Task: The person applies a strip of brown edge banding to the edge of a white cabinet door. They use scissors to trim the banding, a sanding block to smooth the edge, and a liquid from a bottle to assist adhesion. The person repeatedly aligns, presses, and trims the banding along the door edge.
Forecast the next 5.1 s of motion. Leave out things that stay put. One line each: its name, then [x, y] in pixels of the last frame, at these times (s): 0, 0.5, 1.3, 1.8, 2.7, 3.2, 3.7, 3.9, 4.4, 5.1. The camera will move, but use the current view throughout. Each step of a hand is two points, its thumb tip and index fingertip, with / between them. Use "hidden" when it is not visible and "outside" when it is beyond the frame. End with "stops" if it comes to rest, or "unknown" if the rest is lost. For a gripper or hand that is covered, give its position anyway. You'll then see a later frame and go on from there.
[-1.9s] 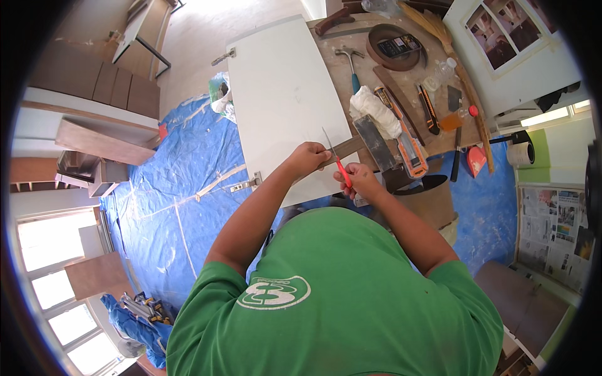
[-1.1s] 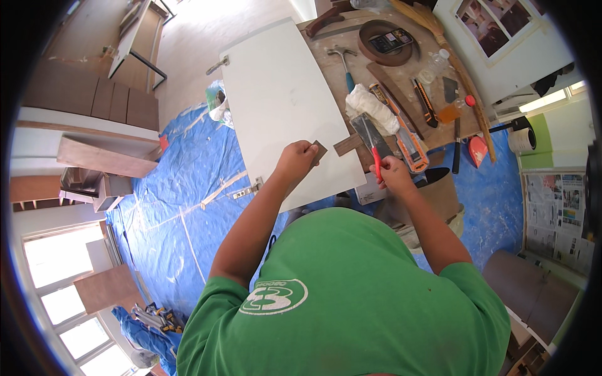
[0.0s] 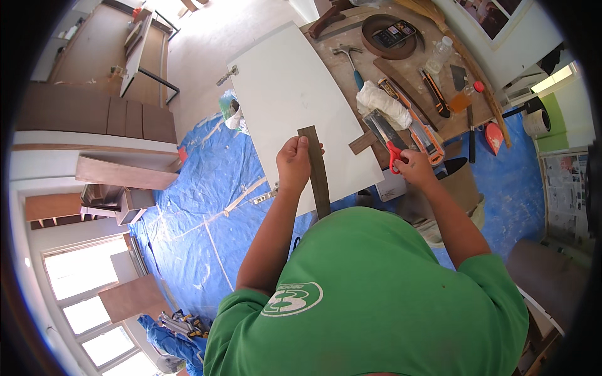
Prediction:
red-handled scissors: [391, 149] [390, 151] [383, 152] [378, 141] [390, 125] stops
long brown edge banding strip: [319, 177] [308, 183] [275, 113] [283, 109] [339, 188] [333, 194] stops
left hand: [303, 137]/[313, 142] [300, 146]/[303, 144] [281, 117]/[268, 94] [283, 107]/[281, 96] [347, 181]/[342, 177] [323, 187]/[321, 179] [289, 218]/[285, 218] [288, 219]/[284, 220] stops
right hand: [395, 163]/[401, 163] [393, 165]/[399, 163] [378, 166]/[384, 163] [371, 161]/[377, 156] [388, 141]/[391, 139] [383, 173]/[384, 175] [387, 173]/[390, 174] [386, 175]/[388, 176] [386, 176]/[387, 178] [388, 168]/[388, 164]

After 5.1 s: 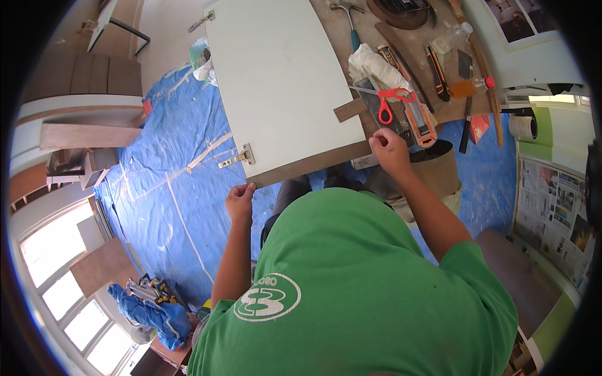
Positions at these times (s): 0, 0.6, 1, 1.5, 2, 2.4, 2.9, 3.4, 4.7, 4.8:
long brown edge banding strip: [310, 164] [306, 164] [301, 162] [295, 158] [291, 159] [292, 159] [287, 164] [306, 176] [288, 192] [290, 191]
short brown edge banding piece: [350, 110] [345, 103] [385, 114] [459, 158] [427, 188] hidden hidden hidden hidden hidden
left hand: [253, 184]/[250, 188] [250, 185]/[248, 189] [246, 180]/[242, 183] [238, 175]/[235, 178] [233, 177]/[231, 180] [234, 179]/[232, 182] [230, 188]/[227, 187] [240, 197]/[237, 191] [258, 199]/[258, 196] [259, 198]/[259, 196]
right hand: [373, 140]/[374, 135] [357, 112]/[356, 100] [380, 123]/[389, 107] [451, 161]/[455, 158] [429, 192]/[426, 196] [385, 191]/[383, 197] [376, 186]/[380, 195] [362, 172]/[363, 158] [370, 151]/[373, 153] [372, 150]/[375, 153]

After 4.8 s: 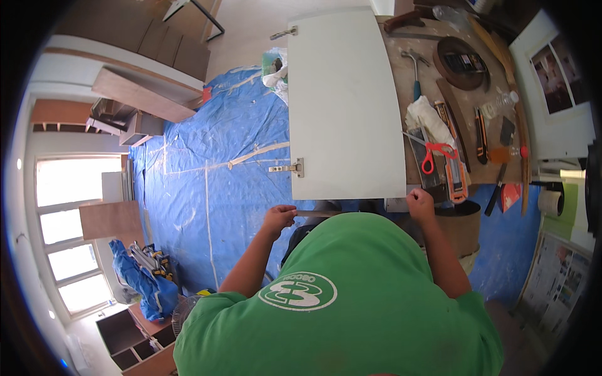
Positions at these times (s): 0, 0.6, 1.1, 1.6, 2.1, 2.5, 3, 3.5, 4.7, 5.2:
long brown edge banding strip: [325, 213] [326, 208] [338, 205] [348, 198] [348, 196] [347, 199] [349, 200] stops
left hand: [295, 211]/[295, 209] [298, 206]/[299, 206] [295, 204]/[296, 205] [294, 202]/[297, 202] [293, 198]/[295, 199] [295, 200]/[295, 196] [290, 199]/[290, 197] [294, 202]/[293, 198] [298, 204]/[293, 201] [301, 204]/[299, 199]
right hand: [408, 195]/[410, 199] [395, 200]/[396, 196] [391, 223]/[387, 216] [396, 205]/[395, 203] [400, 194]/[401, 195] [401, 195]/[401, 193] [400, 201]/[404, 194] [404, 199]/[407, 198] [402, 202]/[407, 195] [403, 201]/[404, 194]

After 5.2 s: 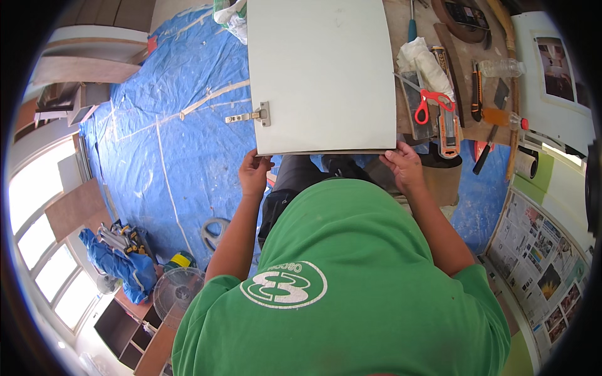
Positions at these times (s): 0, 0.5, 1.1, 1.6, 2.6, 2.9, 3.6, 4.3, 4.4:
long brown edge banding strip: [325, 152] [324, 151] [324, 151] [329, 153] [330, 151] [329, 153] [332, 159] [340, 161] [340, 161]
left hand: [267, 156]/[263, 150] [266, 156]/[265, 149] [263, 155]/[264, 149] [259, 159]/[261, 153] [255, 158]/[257, 153] [256, 161]/[257, 156] [259, 167]/[259, 161] [270, 186]/[268, 179] [272, 188]/[270, 180]
right hand: [388, 150]/[387, 141] [387, 146]/[384, 141] [385, 143]/[382, 144] [383, 144]/[379, 144] [381, 139]/[373, 141] [383, 141]/[374, 141] [384, 144]/[377, 144] stops

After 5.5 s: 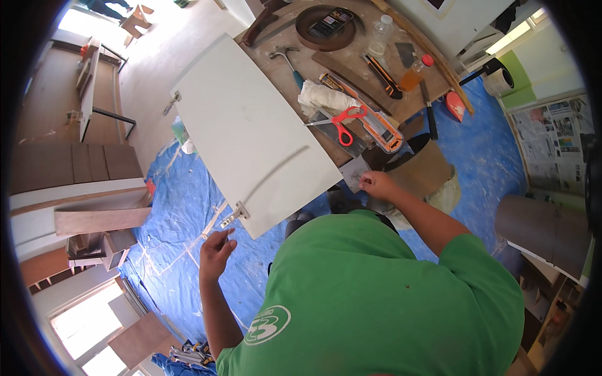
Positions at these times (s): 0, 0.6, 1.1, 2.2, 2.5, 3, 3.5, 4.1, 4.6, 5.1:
long brown edge banding strip: [268, 176] [249, 132] [243, 131] [246, 127] stops
dark sanding block: [338, 133] [338, 133] [338, 133] [335, 130] [339, 127] [346, 137] [383, 161] [384, 180] [363, 156] [377, 225]
left hand: [235, 242]/[233, 233] [244, 179]/[235, 177] [243, 175]/[235, 176] [312, 185]/[316, 170] [333, 189]/[345, 174] [331, 184]/[327, 180] [311, 105]/[299, 97] [370, 98]/[367, 89] outside/[408, 360] [275, 213]/[274, 210]
right hand: [360, 187]/[362, 185] [364, 183]/[367, 182] [364, 180]/[365, 179] [349, 144]/[353, 127] [354, 127]/[348, 127] [364, 147]/[352, 140] [399, 175]/[389, 165] [395, 200]/[383, 183] [359, 163]/[333, 171] [399, 201]/[371, 197]

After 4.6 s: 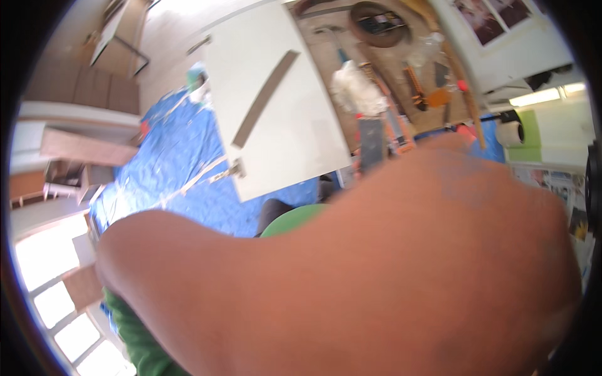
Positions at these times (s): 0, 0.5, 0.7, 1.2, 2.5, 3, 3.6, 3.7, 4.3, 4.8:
dark sanding block: [372, 146] [376, 206] [373, 237] [375, 207] [342, 203] [362, 161] [365, 150] [369, 160] [363, 157] [363, 157]
left hand: outside/[404, 349] [268, 183]/[267, 180] [284, 177]/[283, 167] [296, 142]/[284, 123] [294, 145]/[282, 127] unknown
right hand: [366, 152]/[337, 154] [397, 198]/[369, 188] [386, 229]/[372, 218] [375, 202]/[372, 190] [344, 212]/[340, 190] [352, 171]/[361, 151] [353, 162]/[364, 141] [359, 169]/[370, 148] [353, 170]/[361, 148] [353, 170]/[363, 146]

